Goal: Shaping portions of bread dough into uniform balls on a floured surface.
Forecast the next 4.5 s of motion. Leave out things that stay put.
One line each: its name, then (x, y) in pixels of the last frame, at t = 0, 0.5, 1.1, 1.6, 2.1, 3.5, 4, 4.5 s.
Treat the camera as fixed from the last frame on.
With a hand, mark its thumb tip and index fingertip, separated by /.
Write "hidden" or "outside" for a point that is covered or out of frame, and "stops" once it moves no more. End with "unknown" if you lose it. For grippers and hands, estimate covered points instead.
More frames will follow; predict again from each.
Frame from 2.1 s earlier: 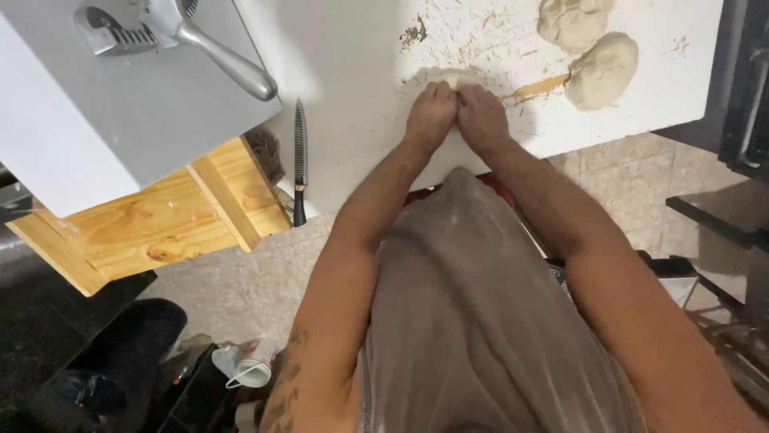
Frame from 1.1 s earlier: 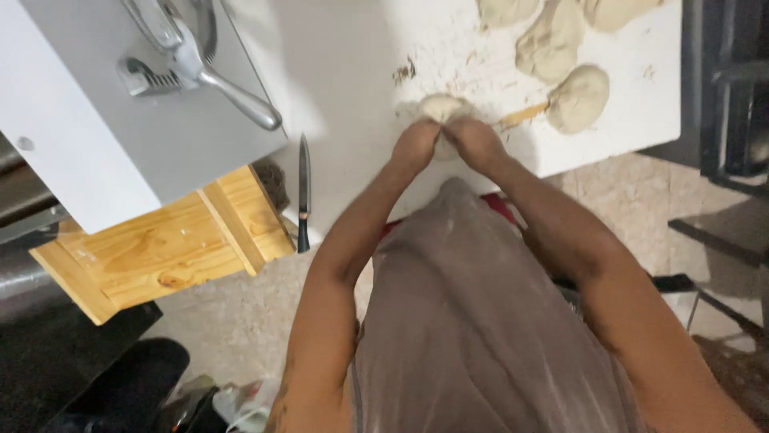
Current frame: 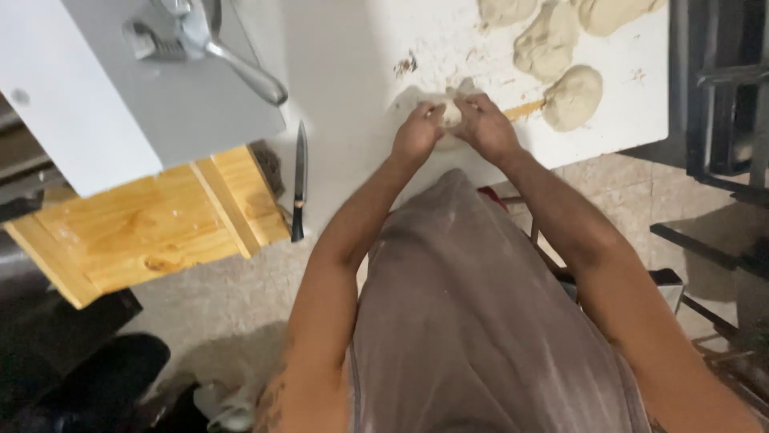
small dough ball: (448, 118) (447, 116) (444, 106) (445, 101) (451, 108) (437, 156) stops
left hand: (443, 129)/(444, 106) (421, 125)/(416, 111) (437, 117)/(436, 111) (450, 113)/(444, 105) (445, 93)/(423, 94) (427, 143)/(422, 158) (389, 137)/(389, 150) (423, 131)/(427, 141)
right hand: (454, 132)/(455, 102) (478, 122)/(477, 112) (447, 111)/(450, 110) (451, 124)/(454, 113) (500, 120)/(496, 114) (477, 103)/(430, 116) (507, 110)/(475, 113) (452, 116)/(424, 119)

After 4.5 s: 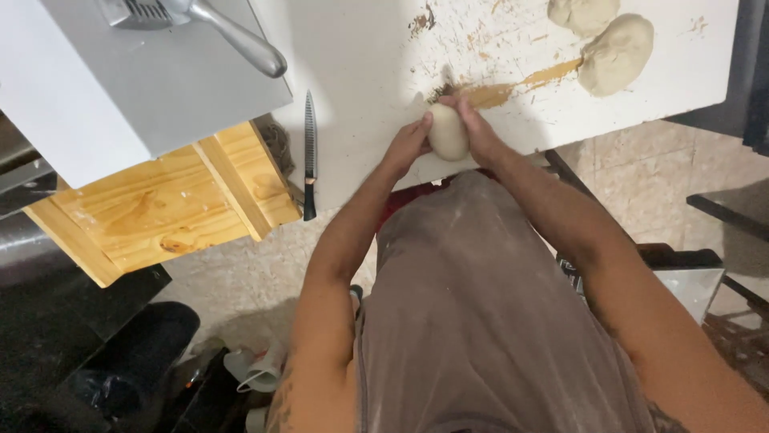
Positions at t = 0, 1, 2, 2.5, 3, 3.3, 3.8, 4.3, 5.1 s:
small dough ball: (447, 131) (442, 125) (446, 122) (444, 120) (444, 122) (445, 114) (444, 108) (440, 106) (446, 116)
left hand: (433, 109)/(439, 119) (429, 105)/(433, 111) (426, 101)/(434, 118) (411, 100)/(422, 113) (400, 99)/(415, 118) (412, 98)/(422, 116) (392, 89)/(410, 76) (413, 88)/(427, 75) (420, 100)/(438, 88)
right hand: (465, 92)/(435, 95) (478, 99)/(440, 93) (490, 86)/(440, 89) (486, 105)/(454, 98) (516, 79)/(470, 74) (517, 65)/(464, 59) (508, 87)/(469, 72) (456, 102)/(442, 77) (491, 92)/(442, 83)

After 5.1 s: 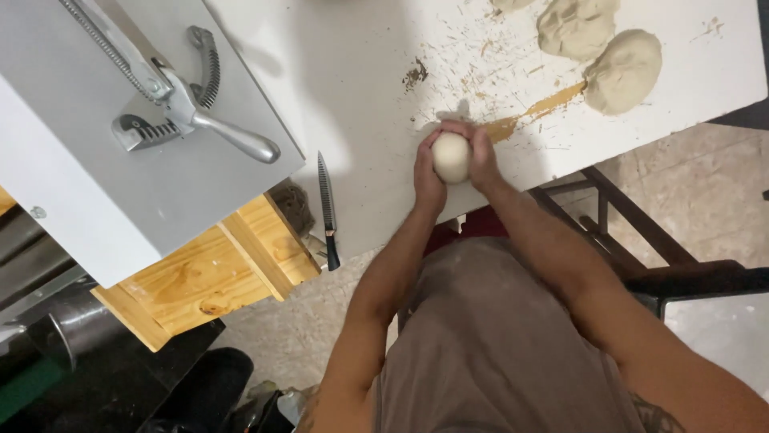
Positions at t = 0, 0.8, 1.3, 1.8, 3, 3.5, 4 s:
small dough ball: (451, 158) (466, 152) (526, 125) (594, 145) outside hidden hidden
large pitted dough mass: hidden hidden outside outside outside (404, 77) (375, 78)
small dough portion: (511, 5) (511, 5) (511, 5) (511, 5) (511, 5) (511, 5) outside
left hand: (423, 147)/(440, 132) (443, 160)/(442, 140) (514, 97)/(494, 69) outside (391, 34)/(385, 49) (339, 96)/(369, 78) (355, 137)/(339, 136)
right hand: (490, 130)/(442, 127) (494, 119)/(464, 116) (558, 87)/(514, 87) (638, 106)/(580, 111) outside outside outside

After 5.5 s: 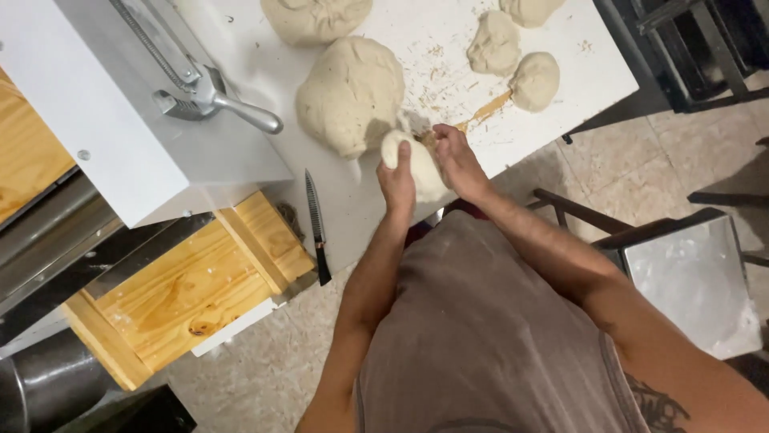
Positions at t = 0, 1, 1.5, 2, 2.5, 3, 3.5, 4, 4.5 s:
small dough portion: (415, 166) (453, 156) (460, 153) (453, 160) (451, 147) (451, 150) (452, 147) (444, 136) (447, 145)
left hand: (409, 142)/(404, 142) (427, 119)/(439, 105) (464, 175)/(456, 140) (457, 173)/(451, 166) (440, 170)/(417, 135) (450, 157)/(449, 158) (450, 168)/(445, 131) (447, 146)/(442, 142) (445, 161)/(443, 157)
right hand: (446, 136)/(436, 127) (465, 93)/(447, 105) (468, 136)/(468, 135) (470, 169)/(466, 163) (488, 150)/(485, 122) (458, 168)/(459, 167) (459, 172)/(457, 123) (453, 152)/(448, 145) (464, 152)/(468, 146)

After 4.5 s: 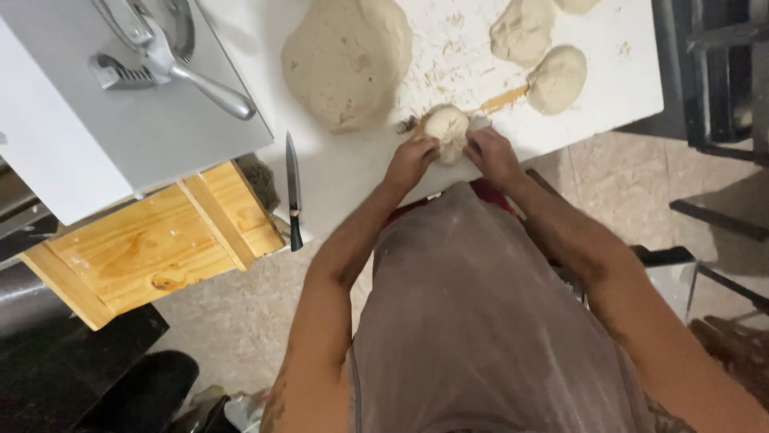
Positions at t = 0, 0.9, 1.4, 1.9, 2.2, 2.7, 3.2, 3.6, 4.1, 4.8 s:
small dough portion: (447, 132) (443, 124) (447, 143) (446, 120) (450, 126) (448, 126) (445, 119) (441, 113) (445, 126) (443, 113)
left hand: (440, 154)/(440, 147) (446, 144)/(441, 129) (445, 157)/(442, 157) (450, 135)/(444, 109) (447, 133)/(445, 137) (440, 141)/(440, 129) (442, 127)/(447, 121) (444, 134)/(439, 128) (441, 144)/(441, 140) (440, 122)/(441, 120)
right hand: (463, 148)/(468, 142) (448, 148)/(451, 135) (451, 162)/(454, 155) (450, 136)/(447, 110) (456, 140)/(455, 134) (466, 138)/(467, 123) (453, 128)/(446, 124) (449, 135)/(454, 131) (451, 145)/(454, 144) (449, 121)/(453, 121)

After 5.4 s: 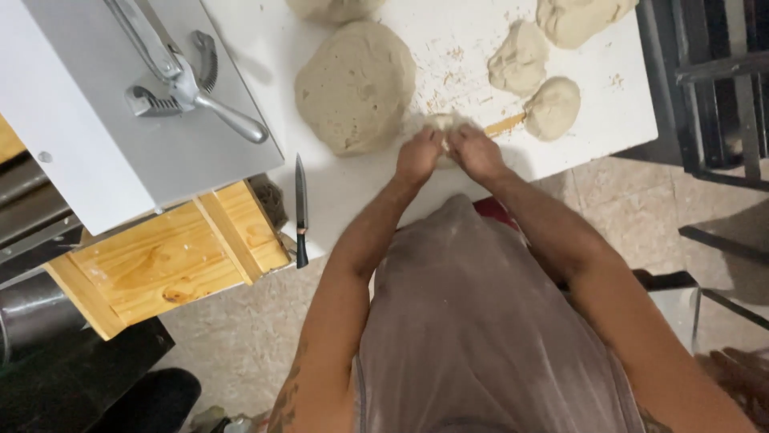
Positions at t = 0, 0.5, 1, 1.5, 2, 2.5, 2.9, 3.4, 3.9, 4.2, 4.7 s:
small dough portion: (443, 135) (443, 134) (443, 133) (442, 139) (498, 134) (445, 173) (448, 169) (449, 169) stops
left hand: (441, 143)/(441, 144) (441, 149)/(438, 143) (443, 150)/(442, 147) (416, 148)/(407, 142) (458, 133)/(472, 135) (418, 164)/(416, 164) (426, 162)/(421, 161) (425, 164)/(431, 183) (410, 151)/(415, 160) (411, 150)/(411, 158) (426, 151)/(431, 167)
right hand: (450, 152)/(452, 143) (449, 144)/(449, 137) (449, 147)/(451, 146) (456, 159)/(442, 143) (492, 136)/(518, 114) (486, 158)/(479, 149) (481, 147)/(459, 146) (497, 121)/(462, 123) (503, 132)/(472, 129) (520, 122)/(486, 124) (493, 119)/(444, 131)

